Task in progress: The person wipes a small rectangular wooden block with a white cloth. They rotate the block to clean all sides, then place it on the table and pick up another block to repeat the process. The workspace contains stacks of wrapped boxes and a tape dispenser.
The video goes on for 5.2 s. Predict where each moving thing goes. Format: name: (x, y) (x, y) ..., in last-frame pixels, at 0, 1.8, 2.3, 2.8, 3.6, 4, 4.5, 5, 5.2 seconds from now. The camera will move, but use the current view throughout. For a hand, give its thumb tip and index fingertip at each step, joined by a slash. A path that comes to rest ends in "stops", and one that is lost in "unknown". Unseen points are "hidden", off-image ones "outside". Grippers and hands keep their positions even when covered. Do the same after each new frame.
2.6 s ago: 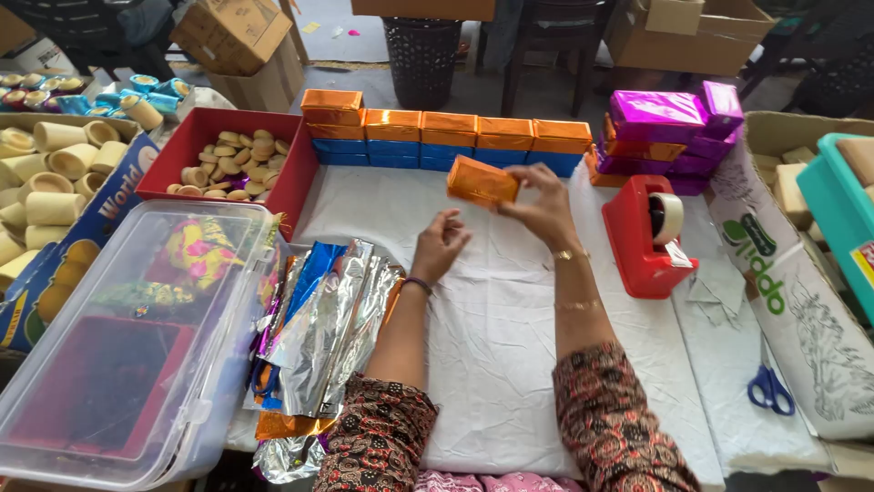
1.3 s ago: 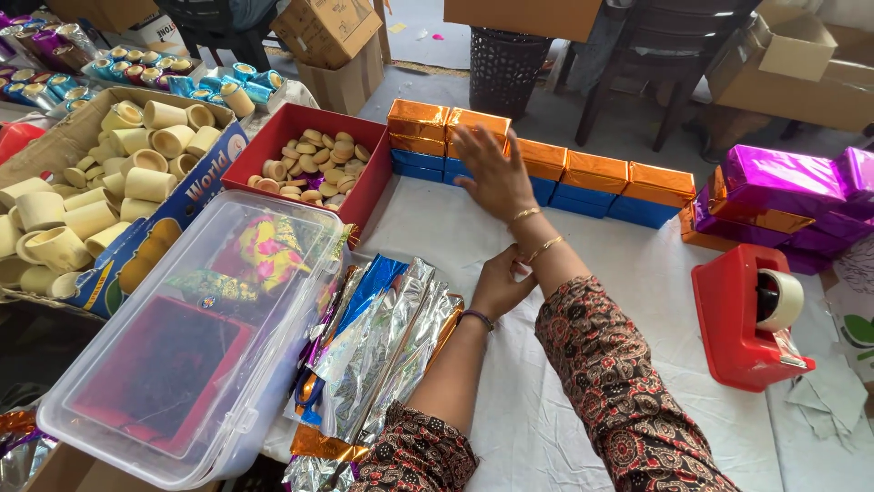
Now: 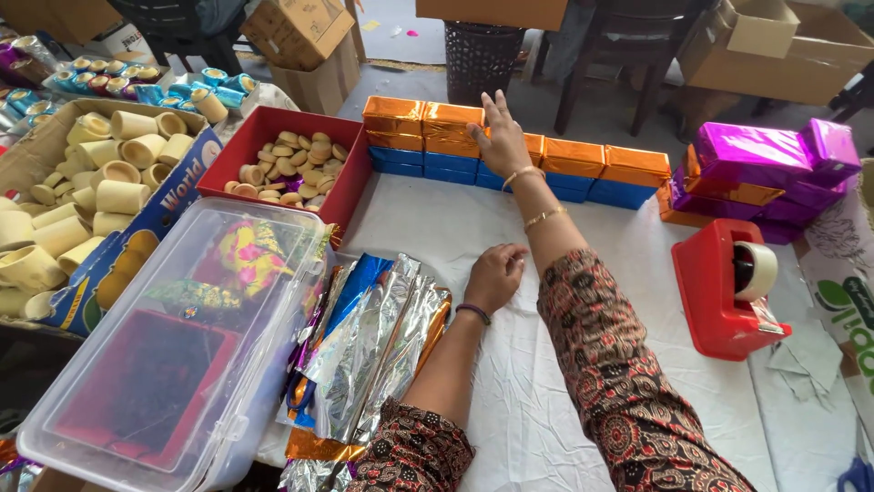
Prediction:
wooden block with pinkish edge: hidden hidden hidden hidden (680, 341) (570, 310) (563, 279) (567, 287) (567, 277)
small white cloth: (806, 361) (806, 361) (806, 361) (806, 361) (806, 361) (814, 357) (822, 353) (753, 266) (639, 251)
left hand: (521, 261)/(525, 252) (536, 276)/(538, 265) (537, 275)/(538, 263) (541, 276)/(542, 264) (562, 274)/(570, 268) (579, 324)/(579, 269) (569, 291)/(553, 264) (566, 311)/(559, 277) (570, 302)/(552, 271)

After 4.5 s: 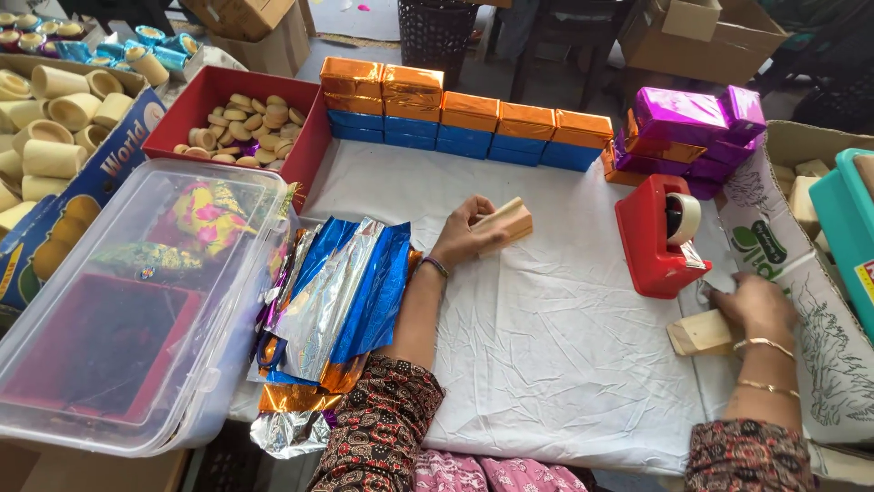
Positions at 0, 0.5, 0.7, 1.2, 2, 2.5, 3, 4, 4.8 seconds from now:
wooden block with pinkish edge: (503, 224) (507, 233) (506, 224) (501, 225) (499, 236) (500, 235) (502, 232) (509, 206) (513, 204)
small white cloth: (718, 284) (656, 199) (567, 193) (507, 226) (524, 240) (526, 236) stops
left hand: (508, 234)/(494, 212) (506, 254)/(499, 224) (509, 245)/(494, 220) (503, 243)/(495, 223) (506, 243)/(499, 226) (505, 240)/(501, 223) (505, 237)/(503, 221) (503, 220)/(498, 201) (506, 224)/(505, 201)
right hand: (703, 293)/(732, 278) (663, 202)/(666, 178) (567, 196)/(562, 181) (510, 233)/(508, 213) (504, 239)/(512, 221) (507, 233)/(514, 221) (509, 233)/(514, 220) (508, 228)/(512, 217) (516, 224)/(522, 223)

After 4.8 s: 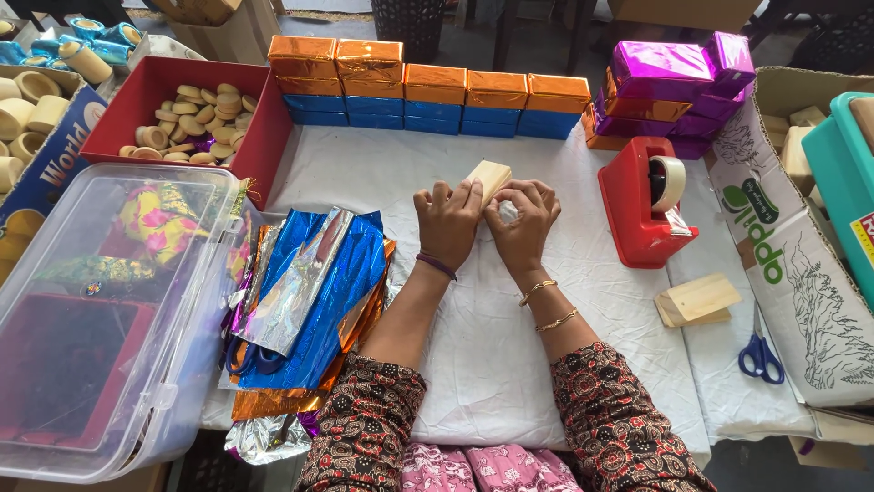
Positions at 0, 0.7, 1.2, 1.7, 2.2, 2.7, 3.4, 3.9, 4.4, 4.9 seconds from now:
wooden block with pinkish edge: (485, 182) (490, 204) (490, 205) (489, 203) (488, 207) (487, 207) (477, 222) (500, 210) (482, 215) (493, 214)
small white cloth: (507, 210) (508, 238) (508, 238) (508, 238) (508, 238) (508, 238) (470, 211) (473, 216) (499, 203) (518, 199)
left hand: (479, 204)/(476, 179) (489, 220)/(479, 189) (489, 223)/(481, 192) (490, 221)/(480, 192) (489, 223)/(479, 192) (488, 225)/(477, 187) (487, 229)/(485, 218) (474, 227)/(477, 203) (491, 229)/(479, 211) (496, 233)/(487, 209)
right hand: (490, 203)/(495, 201) (541, 189)/(536, 181) (534, 183)/(532, 175) (536, 179)/(526, 193) (579, 235)/(601, 231) (529, 180)/(580, 120) (468, 228)/(488, 200) (458, 236)/(468, 225) (486, 220)/(479, 192) (509, 202)/(513, 184)

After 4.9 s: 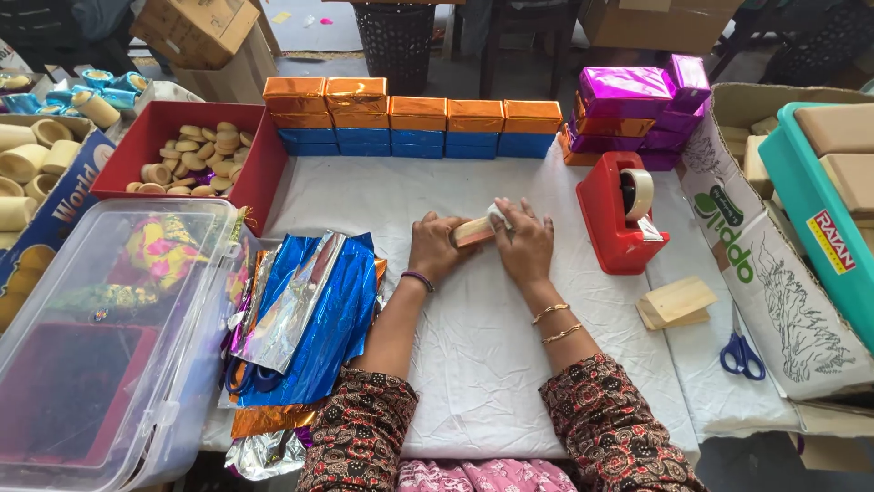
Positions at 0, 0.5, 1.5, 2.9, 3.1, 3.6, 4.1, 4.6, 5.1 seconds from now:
wooden block with pinkish edge: (477, 230) (473, 231) (471, 236) (481, 237) (477, 238) (468, 241) stops
small white cloth: (498, 215) (492, 220) (479, 222) (504, 222) (493, 222) (474, 230) stops
right hand: (491, 217)/(494, 201) (484, 224)/(488, 207) (469, 237)/(466, 229) (498, 219)/(508, 200) (495, 217)/(507, 208) (476, 225)/(488, 214) (474, 227)/(486, 212) (470, 235)/(479, 217) (472, 234)/(477, 220)

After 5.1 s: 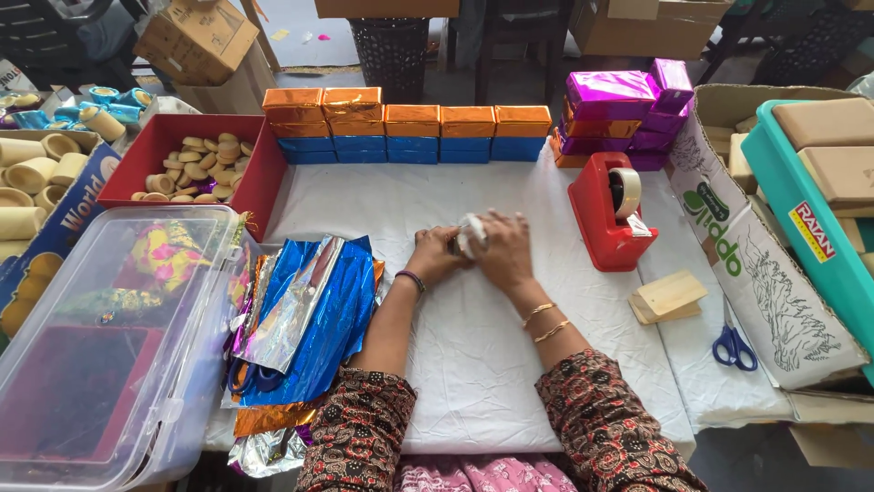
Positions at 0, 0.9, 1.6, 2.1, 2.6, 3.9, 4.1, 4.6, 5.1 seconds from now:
wooden block with pinkish edge: (460, 243) (463, 238) (478, 238) (478, 238) (478, 238) (461, 242) (450, 232) stops
small white cloth: (471, 234) (471, 230) (512, 204) (384, 321) (530, 203) (489, 235) (468, 254) stops
left hand: (475, 263)/(471, 240) (476, 250)/(466, 236) (349, 158)/(368, 141) (236, 150)/(260, 120) (496, 218)/(480, 182) (451, 227)/(460, 218) (438, 223)/(446, 214) (439, 222)/(446, 207) (440, 220)/(444, 205)
right hand: (465, 233)/(470, 220) (470, 225)/(481, 208) (507, 201)/(508, 202) (386, 338)/(361, 321) (529, 198)/(523, 194) (481, 251)/(471, 237) (464, 263)/(457, 250) (468, 267)/(458, 253) (475, 255)/(463, 241)

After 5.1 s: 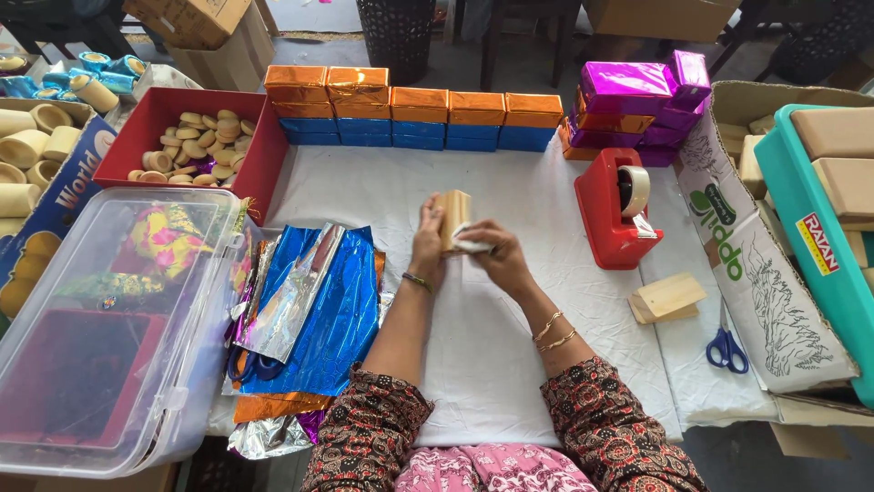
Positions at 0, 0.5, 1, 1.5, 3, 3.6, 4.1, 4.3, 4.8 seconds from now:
wooden block with pinkish edge: (452, 220) (463, 231) (458, 220) (452, 222) (456, 224) (475, 237) (478, 233) (483, 218) (478, 223)
small white cloth: (472, 242) (485, 228) (465, 235) (462, 242) (470, 239) (500, 213) (504, 203) (520, 216) (493, 213)
left hand: (440, 209)/(445, 193) (456, 213)/(466, 203) (450, 209)/(465, 206) (443, 210)/(457, 207) (444, 209)/(465, 218) (466, 215)/(483, 231) (474, 216)/(481, 221) (487, 230)/(470, 209) (485, 233)/(478, 209)
right hand: (476, 247)/(464, 233) (484, 232)/(480, 217) (469, 242)/(463, 223) (470, 251)/(464, 238) (461, 261)/(457, 245) (486, 228)/(485, 216) (495, 218)/(496, 205) (520, 203)/(521, 194) (485, 224)/(485, 209)

